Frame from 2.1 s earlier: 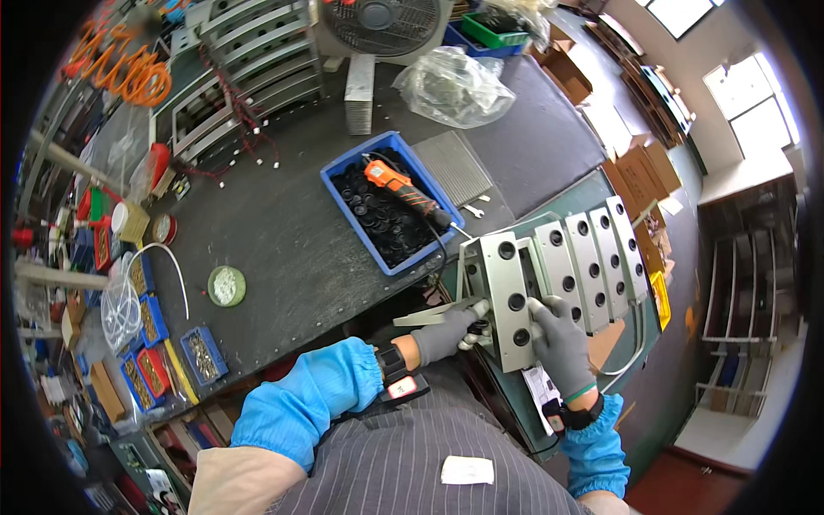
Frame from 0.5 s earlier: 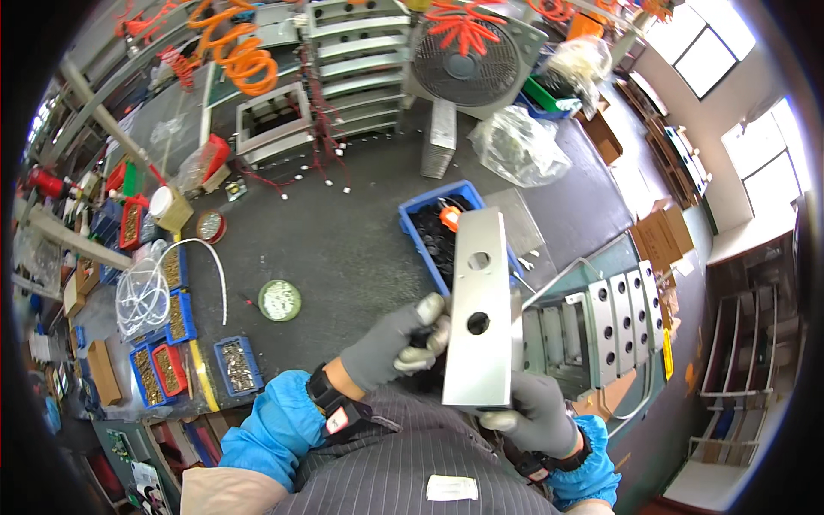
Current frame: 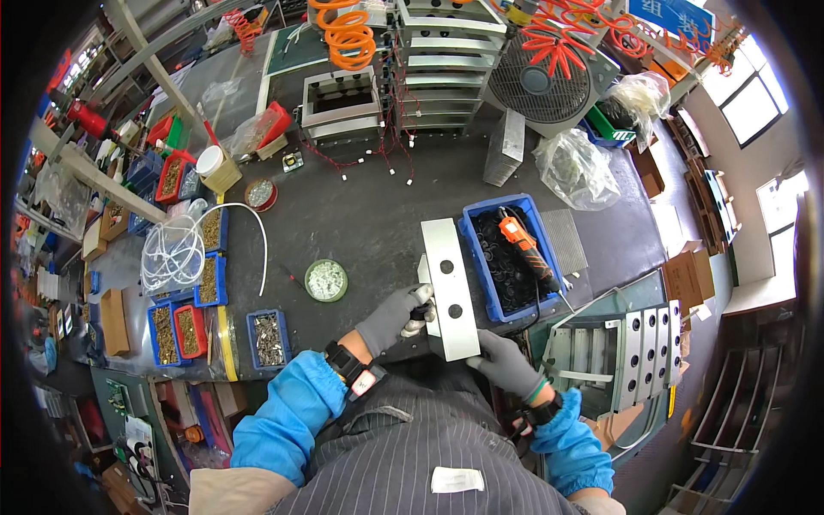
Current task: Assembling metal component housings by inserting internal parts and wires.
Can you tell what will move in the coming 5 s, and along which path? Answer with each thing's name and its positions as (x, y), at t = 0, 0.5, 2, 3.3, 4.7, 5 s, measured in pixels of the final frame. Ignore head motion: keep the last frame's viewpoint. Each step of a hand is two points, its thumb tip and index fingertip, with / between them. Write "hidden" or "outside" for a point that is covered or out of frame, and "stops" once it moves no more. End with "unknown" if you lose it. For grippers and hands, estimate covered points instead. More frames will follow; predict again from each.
left hand: (427, 283)/(433, 309) (422, 283)/(431, 283) (432, 284)/(441, 291) (445, 311)/(443, 331) (452, 315)/(456, 327) (454, 313)/(456, 326)
right hand: (474, 356)/(468, 332) (446, 316)/(436, 301) (456, 270)/(456, 259) (469, 317)/(464, 304) (470, 323)/(474, 309) (472, 318)/(484, 295)

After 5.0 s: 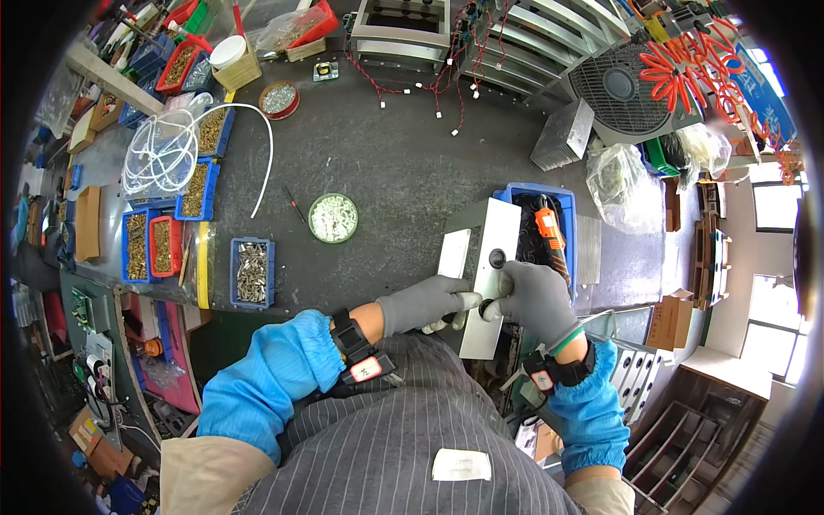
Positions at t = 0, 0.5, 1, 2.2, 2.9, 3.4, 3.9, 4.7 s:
silver metal housing frame: (483, 278) (477, 280) (446, 277) (515, 234) (513, 215) (516, 215) (515, 218) (504, 285)
black rubber grommet: (497, 259) (489, 259) hidden (530, 208) (533, 187) (532, 189) (531, 191) (511, 302)
black rubber grommet: (487, 309) (480, 305) (446, 313) (530, 256) (534, 232) (534, 234) (533, 236) (510, 340)
left hand: (477, 300)/(471, 312) (469, 295)/(461, 307) (405, 229)/(418, 233) (475, 247)/(477, 248) (437, 236)/(448, 249) (430, 241)/(447, 253) (445, 230)/(458, 241) (471, 206)/(476, 229)
right hand: (493, 310)/(512, 291) (503, 265)/(482, 247) (479, 300)/(475, 278) (537, 243)/(528, 236) (542, 219)/(533, 217) (551, 222)/(540, 216) (540, 221)/(529, 213) (524, 327)/(517, 310)

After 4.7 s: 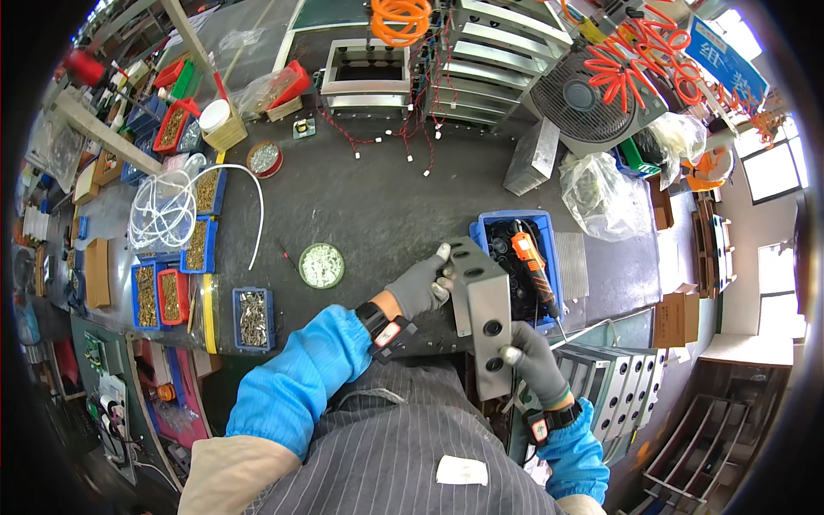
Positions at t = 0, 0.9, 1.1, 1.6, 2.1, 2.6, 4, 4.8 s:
silver metal housing frame: (483, 313) (481, 263) (478, 260) (493, 259) (492, 261) (495, 261) hidden hidden
left hand: (447, 244)/(453, 264) (449, 331)/(451, 320) (459, 333)/(463, 319) (481, 328)/(488, 312) (450, 318)/(452, 295) (467, 327)/(471, 305) (366, 256)/(376, 258) (360, 270)/(367, 267)
right hand: (503, 350)/(498, 335) (498, 310)/(499, 282) (492, 307)/(497, 277) (519, 300)/(516, 272) (534, 288)/(528, 270) (534, 286)/(525, 278) (515, 263)/(514, 238) (503, 260)/(501, 234)

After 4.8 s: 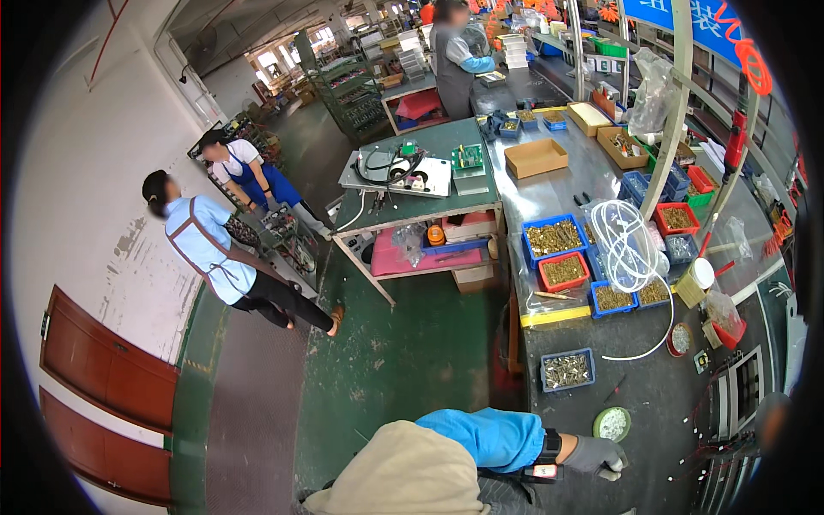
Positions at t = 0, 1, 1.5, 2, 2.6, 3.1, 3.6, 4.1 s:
left hand: (622, 463)/(623, 466) (632, 480)/(625, 497) outside outside outside outside outside unknown

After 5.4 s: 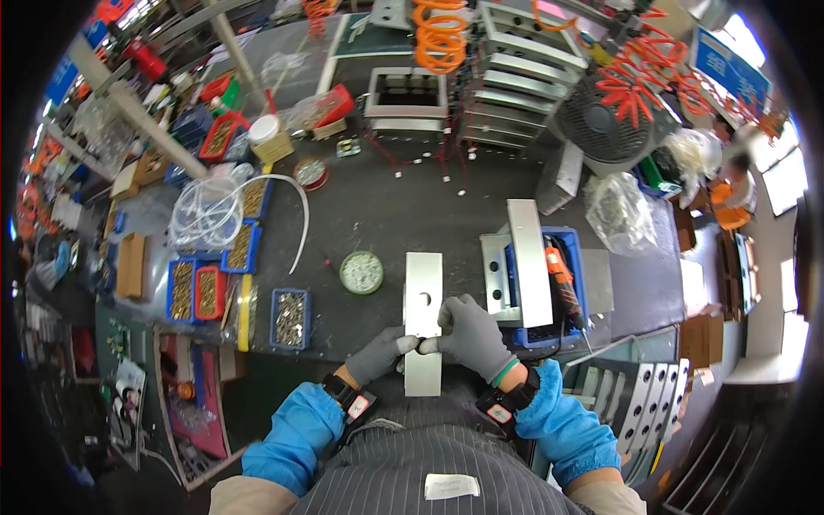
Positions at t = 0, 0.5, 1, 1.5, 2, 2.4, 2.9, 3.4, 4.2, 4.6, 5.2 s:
silver metal housing frame: (422, 322) (421, 323) (423, 322) (423, 323) (417, 320) (419, 322) (425, 323) (430, 324) (414, 329) (428, 322) (466, 267)
black rubber grommet: hidden hidden hidden hidden (383, 320) (423, 297) (431, 299) (430, 300) (432, 299) (433, 299) hidden
black rubber grommet: hidden hidden hidden hidden hidden hidden hidden hidden (380, 300) (471, 276) (510, 288)
left hand: (416, 339)/(430, 341) (409, 324)/(414, 350) (414, 318)/(424, 355) (412, 322)/(428, 351) (365, 281)/(411, 300) (378, 290)/(407, 288) (407, 292)/(409, 311) (398, 280)/(415, 283) (362, 268)/(407, 275) (404, 249)/(427, 262) (459, 325)/(467, 307)
right hand: (426, 348)/(448, 323) (441, 327)/(448, 309) (438, 329)/(448, 308) (429, 340)/(442, 309) (405, 331)/(400, 306) (429, 306)/(427, 290) (436, 301)/(436, 291) (432, 305)/(435, 292) (407, 297)/(403, 276) (473, 290)/(477, 275) (513, 302)/(519, 274)

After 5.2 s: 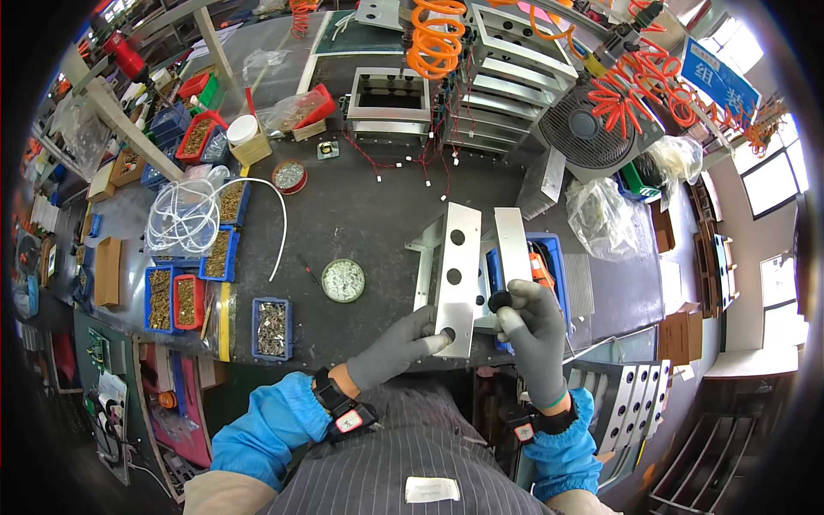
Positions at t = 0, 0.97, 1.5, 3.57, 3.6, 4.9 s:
silver metal housing frame: (452, 278) (449, 292) (448, 293) (466, 287) (465, 287) (481, 263)
black rubber grommet: (500, 301) (453, 342) (448, 346) (465, 341) (464, 340) hidden
left hand: (447, 338)/(453, 318) (441, 341)/(452, 338) (440, 340)/(455, 332) (475, 328)/(467, 311) (475, 327)/(470, 309) (481, 300)/(481, 279)
right hand: (502, 316)/(508, 288) (452, 353)/(455, 338) (453, 350)/(462, 342) (526, 284)/(528, 279) (533, 279)/(538, 273) (478, 280)/(479, 268)

